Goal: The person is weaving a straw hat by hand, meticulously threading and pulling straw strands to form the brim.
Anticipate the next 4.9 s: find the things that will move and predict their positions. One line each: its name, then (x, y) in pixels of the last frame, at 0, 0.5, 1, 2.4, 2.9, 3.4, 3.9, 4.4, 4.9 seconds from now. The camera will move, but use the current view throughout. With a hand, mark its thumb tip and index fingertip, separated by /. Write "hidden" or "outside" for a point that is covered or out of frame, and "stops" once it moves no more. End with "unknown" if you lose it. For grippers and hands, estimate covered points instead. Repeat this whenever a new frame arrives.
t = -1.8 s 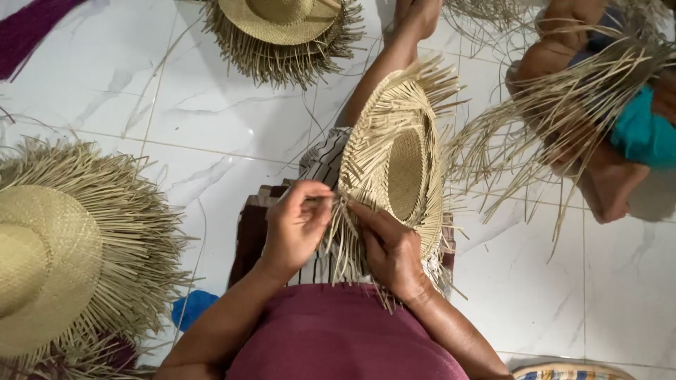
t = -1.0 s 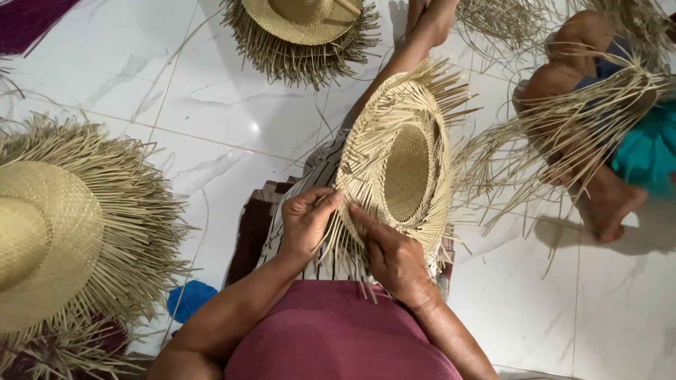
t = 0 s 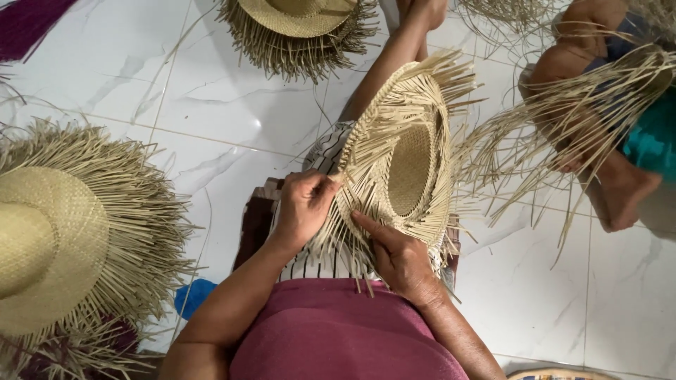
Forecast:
partly woven straw hat: (399, 164) (397, 162) (397, 161) (402, 165) (405, 165) (407, 167) stops
left hand: (339, 177)/(332, 199) (336, 184)/(335, 196) (344, 193)/(344, 191) (351, 210)/(353, 194) (342, 213)/(357, 201) (346, 215)/(360, 202) (350, 214)/(356, 190) (303, 289)/(304, 278) (351, 216)/(367, 216)
right hand: (381, 240)/(353, 216) (378, 240)/(353, 214) (405, 244)/(400, 220) (377, 234)/(363, 219) (382, 238)/(364, 220) (384, 233)/(366, 223) (374, 233)/(369, 224) (376, 233)/(372, 225) (372, 233)/(368, 221)

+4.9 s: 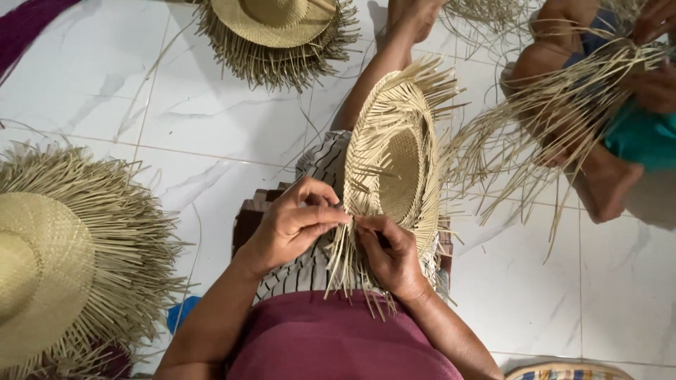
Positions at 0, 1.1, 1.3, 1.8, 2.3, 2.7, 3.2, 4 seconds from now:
partly woven straw hat: (393, 169) (391, 167) (392, 168) (390, 168) (387, 169) (384, 168) (376, 170) (379, 173)
left hand: (336, 219)/(351, 218) (332, 217)/(331, 212) (334, 213)/(334, 207) (336, 211)/(334, 208) (321, 203)/(310, 194) (343, 207)/(339, 227) (327, 210)/(327, 220) (318, 208)/(321, 216)
right hand: (359, 234)/(354, 223) (358, 235)/(352, 227) (359, 236)/(352, 226) (357, 234)/(350, 224) (361, 232)/(346, 216) (355, 232)/(340, 217) (355, 243)/(337, 224) (364, 252)/(349, 231)

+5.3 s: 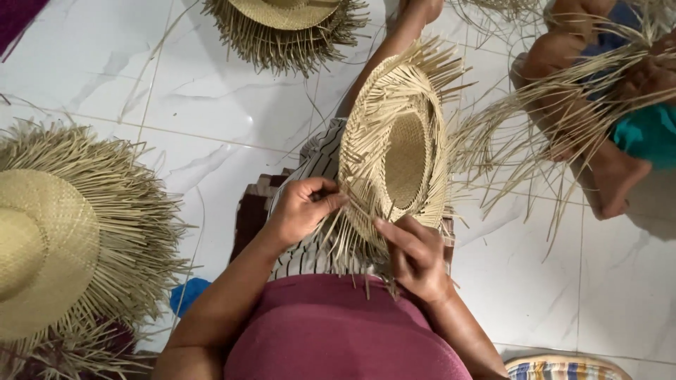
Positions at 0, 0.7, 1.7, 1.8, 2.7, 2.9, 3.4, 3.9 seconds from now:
partly woven straw hat: (395, 156) (397, 156) (399, 155) (400, 156) (403, 160) (407, 161) stops
left hand: (349, 199)/(344, 200) (347, 201)/(344, 198) (344, 210)/(353, 201) (345, 211)/(355, 202) (344, 271)/(357, 255) (309, 285)/(305, 274) (349, 209)/(360, 210) (330, 202)/(347, 201)
right hand: (394, 235)/(376, 224) (373, 225)/(360, 212) (378, 235)/(362, 215) (376, 234)/(361, 216) (371, 230)/(366, 220) stops

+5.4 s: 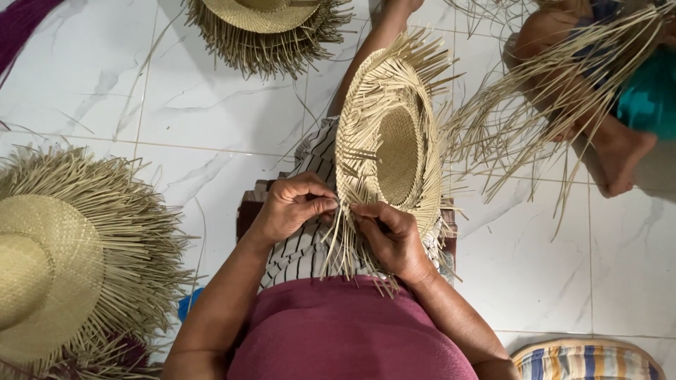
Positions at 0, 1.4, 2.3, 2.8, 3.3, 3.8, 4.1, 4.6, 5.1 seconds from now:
left hand: (333, 201)/(332, 195) (341, 191)/(342, 204) (327, 205)/(322, 194) (320, 204)/(324, 204) (330, 206)/(326, 204) (330, 194)/(320, 215) (328, 192)/(324, 194) (335, 198)/(332, 190) (341, 197)/(337, 193)
right hand: (360, 222)/(353, 212) (359, 221)/(339, 199) (379, 236)/(356, 210) (377, 237)/(352, 211) (376, 235)/(353, 211) (378, 237)/(355, 213) (400, 232)/(390, 208) (369, 224)/(349, 206) (369, 223)/(350, 210)

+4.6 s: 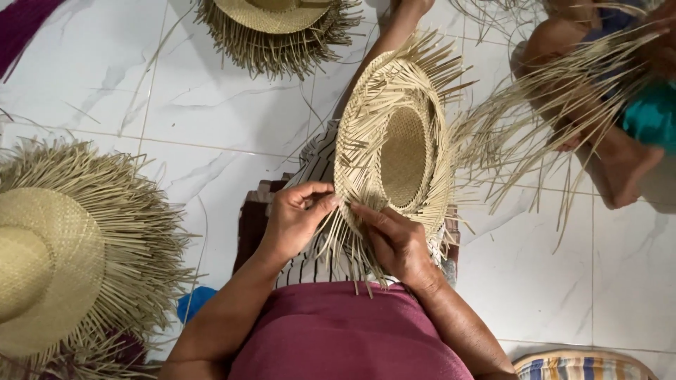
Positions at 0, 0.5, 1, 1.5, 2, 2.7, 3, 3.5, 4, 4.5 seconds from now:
left hand: (339, 199)/(336, 191) (345, 199)/(341, 194) (334, 210)/(343, 198) (340, 214)/(346, 202) (277, 346)/(349, 348) (341, 204)/(350, 202) (337, 228)/(349, 229) (336, 200)/(352, 201) (336, 199)/(353, 198) (337, 206)/(352, 206)

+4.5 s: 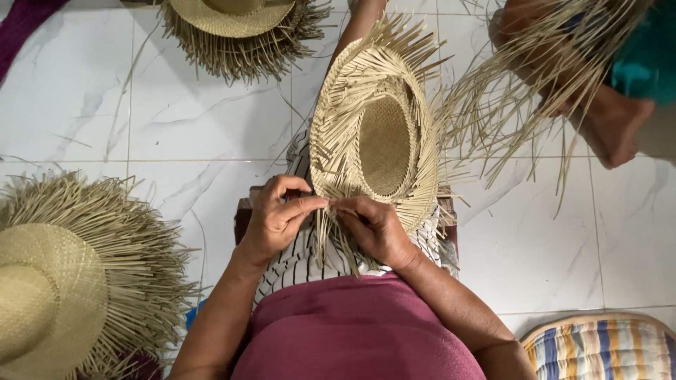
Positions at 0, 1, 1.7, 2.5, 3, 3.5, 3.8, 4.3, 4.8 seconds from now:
left hand: (314, 203)/(328, 201) (313, 204)/(324, 200) (313, 228)/(328, 232) (316, 212)/(331, 208) (316, 274)/(325, 280) (323, 364)/(345, 379) (319, 194)/(304, 155) (327, 201)/(330, 194) (334, 207)/(340, 188)
right hand: (343, 216)/(335, 206) (345, 213)/(337, 202) (343, 215)/(334, 203) (345, 216)/(336, 203) (337, 220)/(329, 207) (342, 222)/(332, 208) (352, 206)/(346, 192) (340, 213)/(353, 214) (342, 216)/(349, 213)

